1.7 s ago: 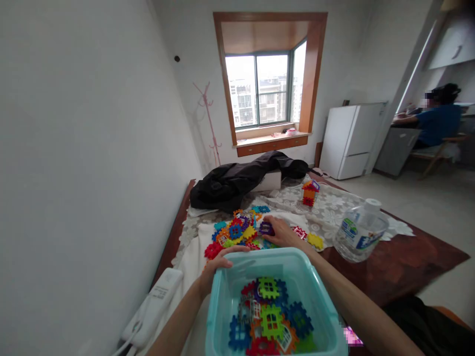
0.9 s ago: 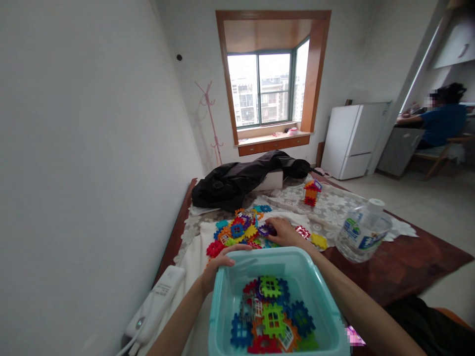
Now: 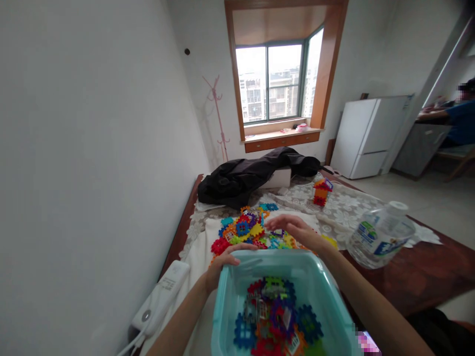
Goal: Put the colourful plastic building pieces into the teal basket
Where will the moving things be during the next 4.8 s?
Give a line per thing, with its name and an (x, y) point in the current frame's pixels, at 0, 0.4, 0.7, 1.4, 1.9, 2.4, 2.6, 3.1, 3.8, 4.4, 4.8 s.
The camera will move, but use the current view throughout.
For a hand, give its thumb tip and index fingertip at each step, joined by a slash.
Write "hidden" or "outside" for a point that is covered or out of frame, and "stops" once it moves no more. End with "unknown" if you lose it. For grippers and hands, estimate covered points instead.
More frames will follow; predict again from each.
teal plastic basket: (281, 311) (280, 313) (281, 313) (280, 313) (281, 308) (280, 313) (281, 314) (279, 314) (274, 313) (257, 322) (259, 320)
purple window piece: (283, 317) (302, 344) (302, 345) (302, 344) (303, 342) (306, 347) (305, 347) (305, 347) hidden hidden hidden
purple window piece: (278, 232) (277, 230) (281, 219) (277, 233) (280, 279) (295, 314) (295, 313) (295, 313) (294, 326) hidden hidden
grey and green building pieces: hidden hidden hidden hidden hidden (291, 221) (292, 220) (273, 234) (275, 252) (253, 336) (255, 328)
red and green building pieces: hidden hidden hidden hidden hidden hidden hidden hidden hidden (261, 242) (271, 229)
left hand: (236, 266)/(255, 245) (235, 264)/(253, 243) (237, 265)/(256, 245) (237, 266)/(256, 245) (237, 265)/(255, 245) (238, 266)/(259, 244) (237, 266)/(258, 245) (237, 265)/(256, 246) (235, 265)/(251, 251) (232, 273)/(246, 264) unknown
right hand: (286, 230)/(271, 230) (275, 236)/(272, 229) (279, 224)/(275, 215) (274, 238)/(272, 231) (285, 227)/(276, 226) (289, 226)/(287, 219) (288, 226)/(290, 219) (271, 242)/(266, 231) (292, 252)/(275, 247) (260, 250)/(255, 240) (266, 230)/(266, 223)

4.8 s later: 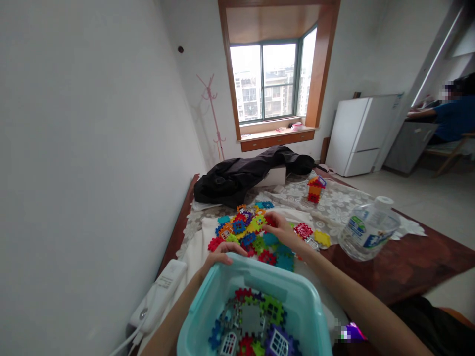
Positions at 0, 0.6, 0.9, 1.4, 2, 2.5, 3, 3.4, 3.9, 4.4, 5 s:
teal plastic basket: (255, 313) (259, 310) (262, 309) (266, 306) (271, 302) (272, 304) (272, 306) (275, 297) (275, 299) stops
grey and green building pieces: (251, 320) (254, 309) (255, 303) (258, 298) (262, 294) stops
red and green building pieces: (266, 225) (274, 263) (281, 296) (282, 290) (284, 283) (284, 283) (286, 283) (286, 277) hidden hidden hidden
teal square piece: (270, 239) (270, 239) (270, 242) (265, 243) (275, 220) (276, 315) (278, 315) (280, 308) (279, 312) (279, 317) (278, 317)
teal building pieces: hidden hidden hidden hidden hidden hidden (277, 241) (278, 213) (287, 314) (300, 317) (300, 318)
yellow and blue building pieces: hidden hidden hidden hidden hidden hidden hidden hidden hidden (289, 232) (279, 218)
right hand: (261, 227)/(262, 220) (270, 232)/(262, 227) (270, 250)/(267, 238) (265, 250)/(257, 238) (269, 223)/(266, 216) (277, 245)/(270, 232) (281, 253)/(274, 242) (275, 218)/(277, 209) (285, 212)/(275, 219) (287, 237)/(285, 229) (278, 217)/(280, 211)

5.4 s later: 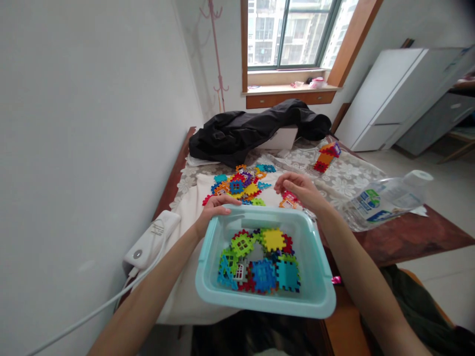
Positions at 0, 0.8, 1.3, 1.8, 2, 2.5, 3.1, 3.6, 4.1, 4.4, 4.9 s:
teal plastic basket: (264, 261) (264, 261) (264, 260) (264, 260) (265, 262) (252, 273) (252, 269) stops
teal building pieces: (287, 275) (289, 276) (289, 276) (289, 276) (290, 277) (279, 296) stops
yellow and blue building pieces: (273, 240) (284, 242) (285, 242) (285, 241) (287, 244) (282, 258) stops
orange and red building pieces: (289, 200) (289, 198) (286, 199) (287, 180) (272, 230) (260, 254) stops
bunch of orange, yellow and red pieces: hidden hidden hidden hidden hidden (307, 219) (307, 212) (308, 215) (302, 205) (306, 205) (297, 209)
right hand: (281, 183)/(277, 188) (288, 204)/(291, 193) (286, 204)/(285, 195) (286, 181)/(290, 173) (288, 198)/(278, 193) (304, 225)/(302, 213) (307, 213)/(305, 205) (303, 222)/(305, 210) (299, 210)/(299, 198) (298, 208)/(296, 202) (294, 215)/(289, 204)

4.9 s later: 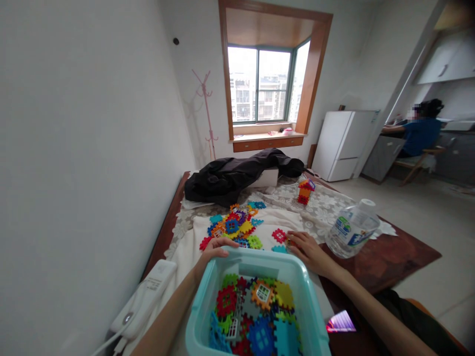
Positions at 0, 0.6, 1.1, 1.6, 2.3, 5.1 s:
teal plastic basket: (257, 309) (258, 309) (253, 315) (255, 317) (250, 320) (249, 324)
yellow and blue building pieces: (284, 294) (285, 295) (288, 319) (288, 325) (287, 339) (287, 327)
orange and red building pieces: (263, 293) (263, 294) (263, 314) (264, 319) (261, 333) (264, 310)
bunch of orange, yellow and red pieces: (292, 242) (292, 237) (279, 235) (281, 253) hidden (225, 295)
left hand: (229, 255)/(235, 247) (227, 256)/(234, 249) (229, 265)/(237, 255) (229, 270)/(239, 259) (230, 275)/(241, 264) (228, 265)/(235, 259)
right hand: (290, 248)/(284, 238) (286, 242)/(283, 233) (275, 237)/(278, 234) (282, 265)/(274, 250) unknown

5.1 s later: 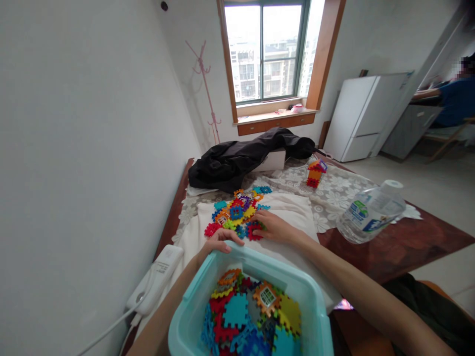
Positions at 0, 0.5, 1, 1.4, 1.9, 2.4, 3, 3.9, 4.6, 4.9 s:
teal plastic basket: (251, 310) (253, 309) (256, 308) (270, 298) (271, 303) (272, 304) (271, 301) (267, 286) (268, 289) (269, 292)
yellow and blue building pieces: (289, 313) (290, 310) (290, 307) (292, 277) (292, 278) (293, 278) hidden hidden hidden hidden
bunch of orange, yellow and red pieces: (227, 282) (228, 281) (228, 280) (235, 272) (235, 273) (235, 274) (232, 275) hidden hidden hidden
bunch of red, blue and green pieces: (252, 230) (253, 240) (261, 214) (266, 316) (266, 316) (266, 318) (264, 316) hidden hidden hidden
red window piece: hidden hidden hidden hidden (261, 214) (262, 216) (260, 230) (232, 277) stops
purple and orange building pieces: hidden hidden hidden hidden hidden (245, 202) (245, 202) (247, 202) (255, 200) (253, 237)
right hand: (253, 233)/(250, 226) (252, 244)/(243, 234) (261, 215)/(258, 205) (268, 209)/(257, 213) (258, 218)/(255, 212) (260, 221)/(263, 216) (251, 233)/(252, 232) (246, 202)/(243, 198) (255, 205)/(256, 203) (256, 229)/(237, 223)

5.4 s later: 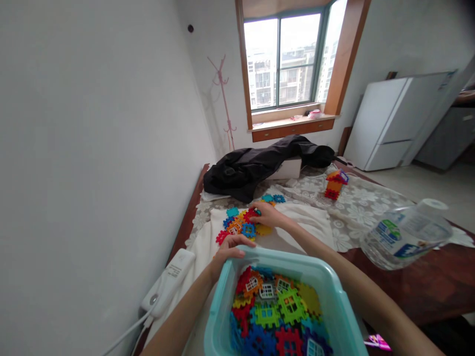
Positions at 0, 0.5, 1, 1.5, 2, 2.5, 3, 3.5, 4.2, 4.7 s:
purple and orange building pieces: (314, 347) (316, 352) (316, 352) (321, 353) (322, 353) (322, 355) hidden hidden hidden hidden
red square piece: (253, 215) (260, 223) (267, 216) (293, 343) (294, 343) (295, 344) hidden hidden hidden hidden
green and yellow building pieces: hidden hidden (263, 234) (258, 234) (262, 232) (263, 226) (288, 338) stops
red and orange building pieces: hidden hidden (285, 235) (285, 235) (285, 235) (285, 235) (284, 234) (251, 221) (256, 230) (263, 226)
right hand: (250, 220)/(249, 213) (262, 230)/(253, 222) (264, 220)/(259, 212) (261, 240)/(265, 229) (267, 229)/(261, 224) (263, 227)/(259, 217) (279, 244)/(276, 229) (252, 228)/(246, 218) (258, 236)/(253, 227) (265, 230)/(258, 229)

